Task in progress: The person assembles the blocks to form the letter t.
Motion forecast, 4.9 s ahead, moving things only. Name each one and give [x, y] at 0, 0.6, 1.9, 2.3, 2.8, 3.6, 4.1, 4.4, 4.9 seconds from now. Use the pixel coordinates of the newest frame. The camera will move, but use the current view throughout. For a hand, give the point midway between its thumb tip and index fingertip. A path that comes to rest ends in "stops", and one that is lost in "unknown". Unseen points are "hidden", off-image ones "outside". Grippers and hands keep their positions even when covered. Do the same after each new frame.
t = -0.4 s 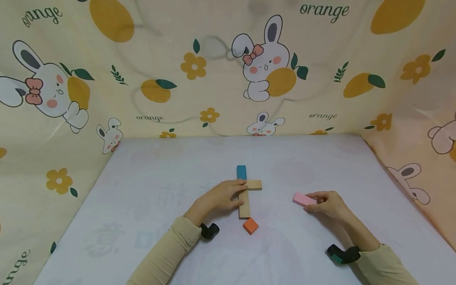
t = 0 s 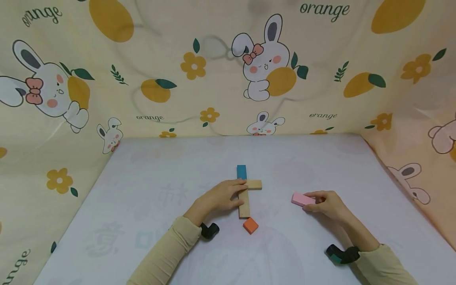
pink rectangular block: [303, 200] [297, 200] [285, 204] [280, 207] [277, 212] [275, 219] [273, 223] [273, 225] [272, 228]
right hand: [310, 202] [304, 201] [291, 204] [287, 208] [284, 212] [281, 219] [279, 224] [279, 225] [278, 228]

